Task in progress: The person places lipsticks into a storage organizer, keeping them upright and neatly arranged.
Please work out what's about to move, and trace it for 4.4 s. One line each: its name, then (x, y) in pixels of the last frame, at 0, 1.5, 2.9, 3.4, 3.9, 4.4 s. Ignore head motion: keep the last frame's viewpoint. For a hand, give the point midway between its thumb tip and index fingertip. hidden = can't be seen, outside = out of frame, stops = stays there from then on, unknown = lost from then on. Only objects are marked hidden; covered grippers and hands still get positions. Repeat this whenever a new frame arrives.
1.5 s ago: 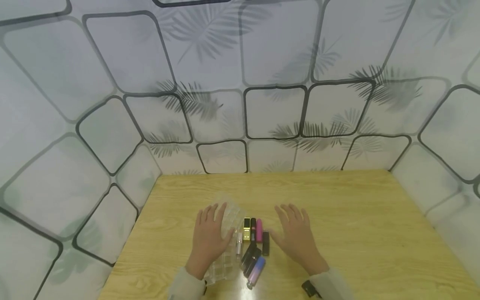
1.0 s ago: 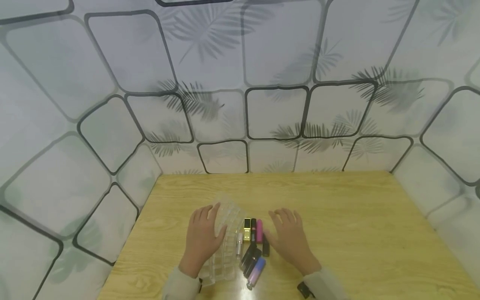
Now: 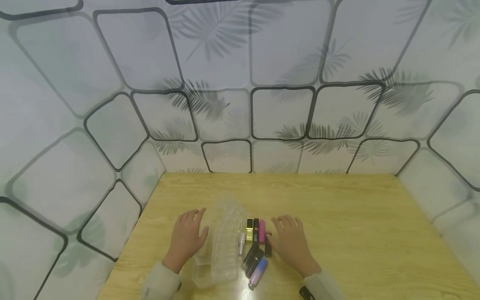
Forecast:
black lipstick: (269, 246) (269, 246) (268, 241) (269, 238) (270, 233) (272, 232)
right hand: (269, 226) (270, 236) (269, 237) (270, 237) (273, 236) (275, 235)

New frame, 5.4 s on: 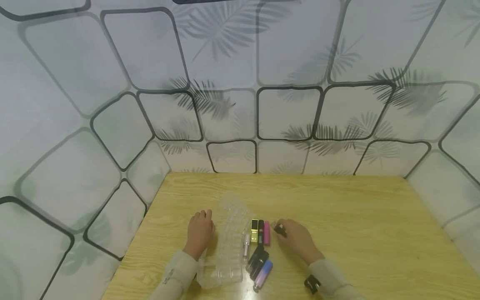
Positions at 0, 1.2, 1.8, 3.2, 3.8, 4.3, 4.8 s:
black lipstick: (280, 230) (276, 220) (273, 216) (252, 203) (248, 200) (244, 199) (242, 199)
right hand: (276, 231) (273, 222) (270, 218) (250, 205) (246, 201) (242, 198) (240, 198)

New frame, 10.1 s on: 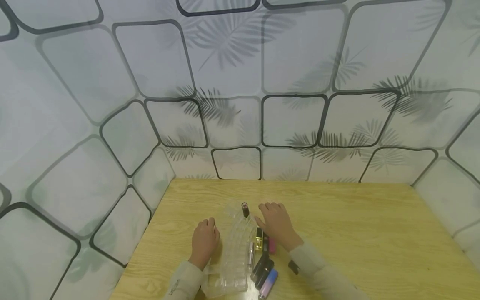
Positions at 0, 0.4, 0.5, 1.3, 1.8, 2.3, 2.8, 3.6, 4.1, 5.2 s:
right hand: (257, 212) (260, 215) (261, 216) (266, 222) (270, 226) (271, 227) (271, 234) (270, 236) (269, 236) (273, 235)

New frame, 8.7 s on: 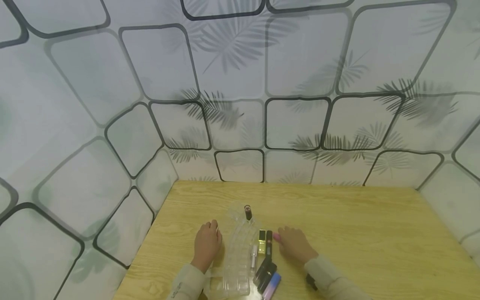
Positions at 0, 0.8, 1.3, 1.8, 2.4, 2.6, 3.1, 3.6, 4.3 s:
hot pink lipstick: (277, 238) (281, 236) (277, 230) (271, 226) (266, 222) (263, 220) (255, 218) (250, 217) (248, 216)
right hand: (277, 238) (280, 236) (274, 233) (268, 232) (262, 225) (259, 223) (252, 220) (248, 219) (246, 219)

